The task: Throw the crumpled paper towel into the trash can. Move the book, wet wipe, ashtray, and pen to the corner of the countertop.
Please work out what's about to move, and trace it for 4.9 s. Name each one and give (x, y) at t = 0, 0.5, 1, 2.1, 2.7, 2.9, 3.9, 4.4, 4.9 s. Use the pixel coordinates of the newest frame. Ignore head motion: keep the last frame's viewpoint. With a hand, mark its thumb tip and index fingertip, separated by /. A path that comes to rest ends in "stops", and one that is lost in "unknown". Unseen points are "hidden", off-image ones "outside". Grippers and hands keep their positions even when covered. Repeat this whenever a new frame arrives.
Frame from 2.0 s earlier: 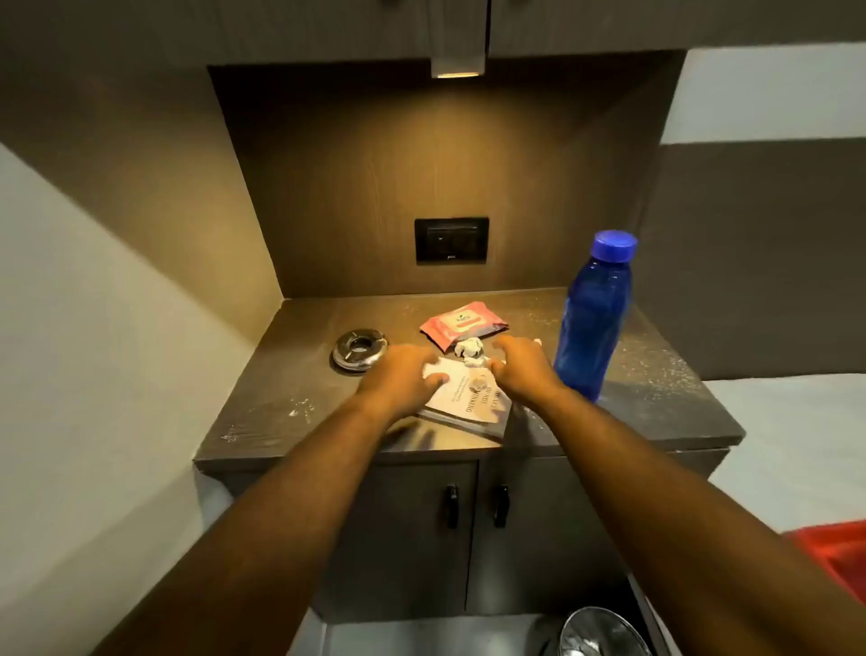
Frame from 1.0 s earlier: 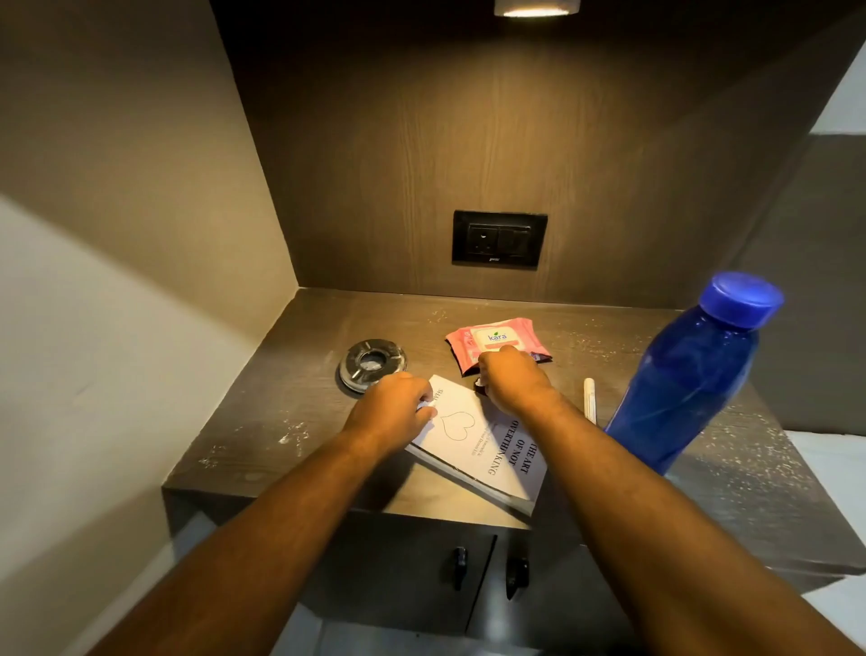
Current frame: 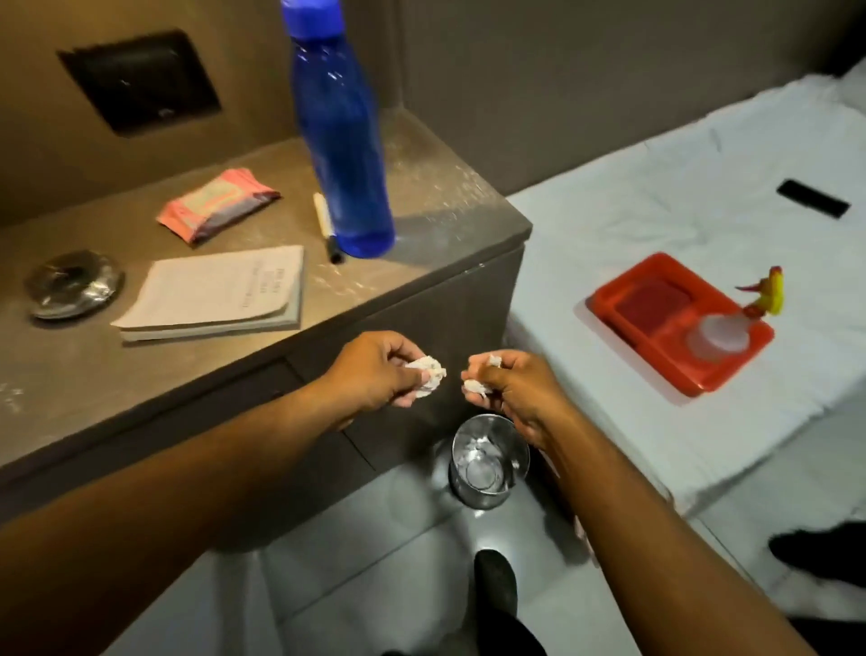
crumpled white paper towel: (426, 376) (480, 451) hidden hidden hidden hidden hidden hidden hidden
small crumpled paper towel piece: (479, 383) (524, 447) hidden hidden hidden hidden hidden hidden hidden
white paperback book: (216, 291) hidden hidden (181, 302) (199, 291) (215, 295) outside outside outside
pink wet wipe pack: (216, 204) (216, 204) (216, 204) (216, 204) (216, 204) (216, 204) (216, 204) (216, 204) (190, 201)
left hand: (423, 377)/(423, 369) (484, 451)/(485, 448) (476, 456)/(469, 444) (181, 339)/(173, 314) (164, 294)/(156, 259) (182, 298)/(181, 257) outside outside (24, 231)/(39, 232)
right hand: (470, 372)/(467, 366) (513, 457)/(516, 448) (509, 455)/(508, 452) (254, 312)/(272, 274) (250, 293)/(252, 272) (256, 298)/(258, 270) outside outside (178, 181)/(214, 172)

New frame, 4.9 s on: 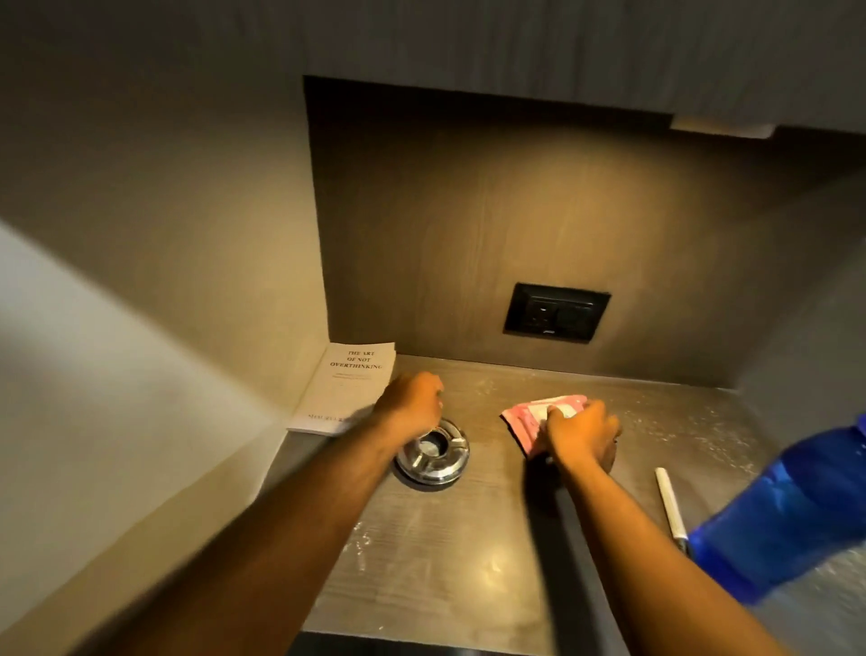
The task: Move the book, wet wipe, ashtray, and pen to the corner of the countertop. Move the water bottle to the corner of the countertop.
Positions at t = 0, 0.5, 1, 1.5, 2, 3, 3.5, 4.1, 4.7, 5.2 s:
pink wet wipe pack: (544, 418) (562, 424) (394, 357) (344, 370) (338, 383) stops
round steel ashtray: (433, 452) (433, 452) (433, 452) (433, 452) (430, 444) (346, 349) stops
white marker pen with black cap: (673, 510) (673, 510) (673, 510) (673, 510) (673, 510) (673, 510) (559, 450) (434, 384) (367, 393) (369, 402)
left hand: (435, 398)/(436, 397) (530, 423)/(529, 424) (364, 370)/(370, 362) (316, 399)/(319, 401) (411, 436)/(407, 438) (407, 386)/(413, 380) (556, 462)/(556, 463) (427, 424)/(428, 419) (346, 398)/(363, 408) (477, 419)/(460, 417)
right hand: (558, 409)/(584, 411) (556, 442)/(562, 445) (399, 381)/(393, 379) (370, 398)/(372, 389) (437, 431)/(454, 446) (485, 389)/(495, 390) (635, 490)/(638, 489) (439, 371)/(440, 373) (379, 396)/(361, 407) (532, 412)/(553, 396)

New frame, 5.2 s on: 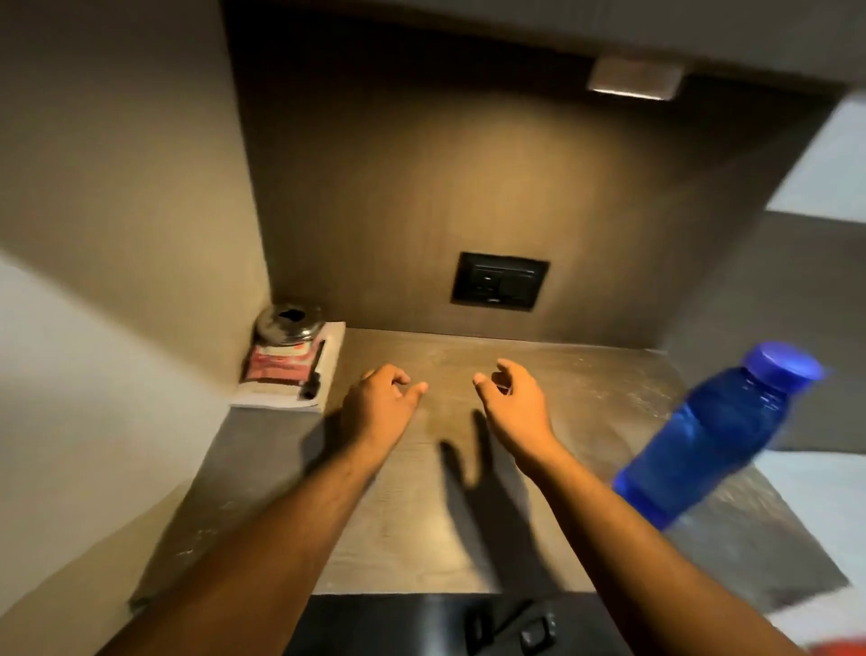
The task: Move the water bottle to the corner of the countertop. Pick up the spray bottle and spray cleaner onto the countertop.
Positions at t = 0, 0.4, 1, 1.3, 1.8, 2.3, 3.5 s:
blue water bottle: (710, 437) (725, 440) (486, 366) (265, 367) (222, 357) (267, 374) hidden
left hand: (423, 384)/(407, 383) (750, 532)/(701, 427) (503, 412)/(459, 363) (304, 404)/(252, 364) (259, 397)/(235, 406) (486, 430)/(472, 422) outside
right hand: (475, 374)/(495, 359) (813, 350)/outside (468, 307)/(486, 301) (228, 300)/(256, 290) (202, 325)/(234, 287) (527, 398)/(535, 379) outside

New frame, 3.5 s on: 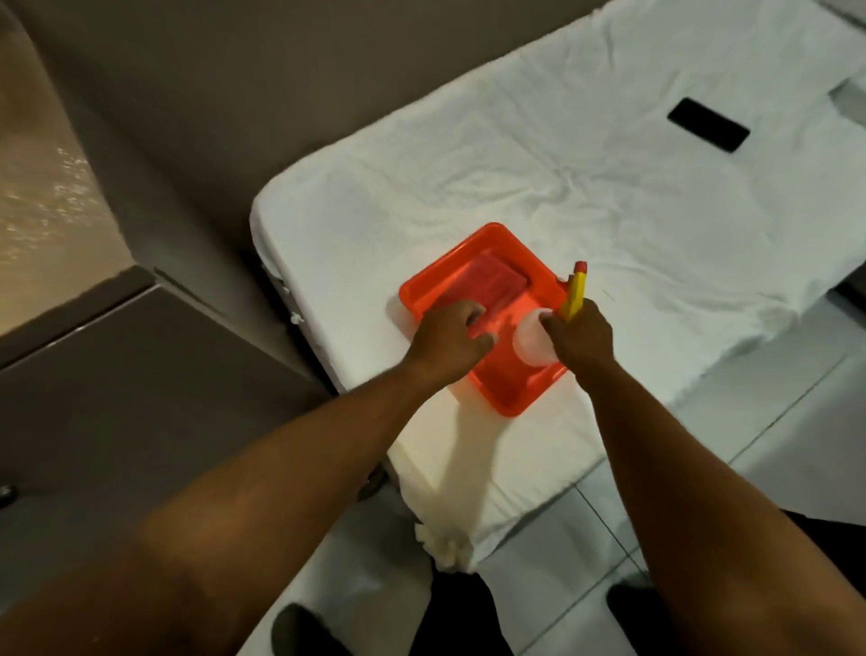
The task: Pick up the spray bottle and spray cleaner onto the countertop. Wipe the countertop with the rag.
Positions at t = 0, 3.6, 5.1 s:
spray bottle with yellow nozzle: (549, 325) (539, 291) (515, 326)
red cleaning rag: (482, 288) (482, 288) (333, 309)
left hand: (496, 338)/(481, 311) (507, 338)/(502, 321) (286, 252)/(315, 264)
right hand: (545, 314)/(566, 310) (541, 270)/(557, 257) (374, 274)/(352, 277)

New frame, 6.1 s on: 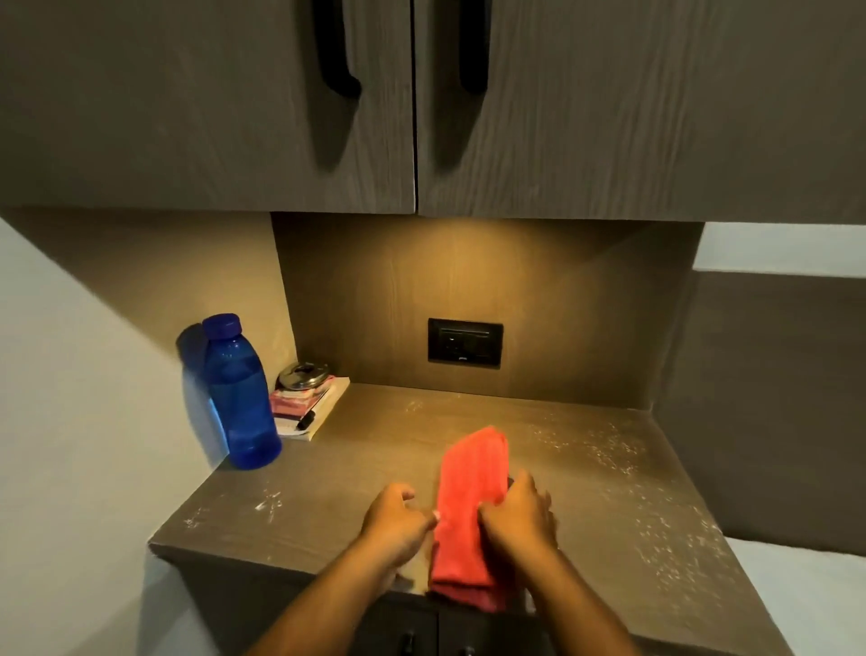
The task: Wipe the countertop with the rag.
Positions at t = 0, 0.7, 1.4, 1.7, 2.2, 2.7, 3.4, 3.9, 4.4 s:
red cleaning rag: (472, 514) (529, 537) (475, 516) (679, 582) (548, 467) (646, 467) (654, 456) (516, 447) (648, 441)
left hand: (435, 508)/(421, 489) (435, 478)/(425, 450) (430, 477)/(421, 452) (450, 470)/(441, 445) stops
right hand: (487, 502)/(510, 479) (516, 508)/(539, 478) (451, 489)/(477, 463) (658, 533)/(693, 519) (531, 445)/(550, 424) (639, 441)/(668, 430) (631, 427)/(645, 426) (494, 432)/(503, 408) (631, 415)/(646, 417)

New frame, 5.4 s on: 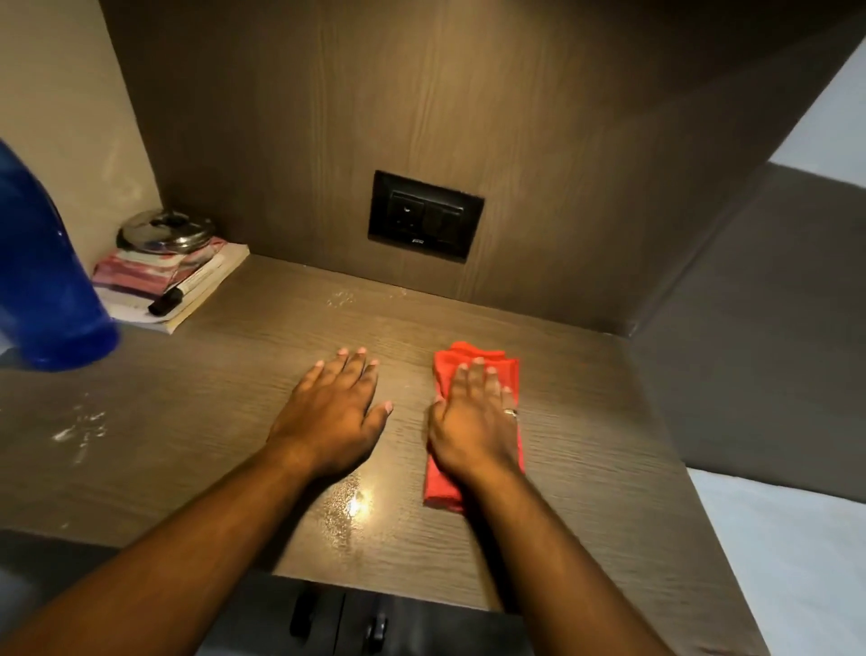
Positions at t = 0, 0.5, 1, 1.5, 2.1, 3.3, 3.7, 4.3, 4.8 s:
red cleaning rag: (472, 423) (345, 435) (180, 451) outside (205, 466) (246, 381) (276, 353) (452, 355) (374, 314)

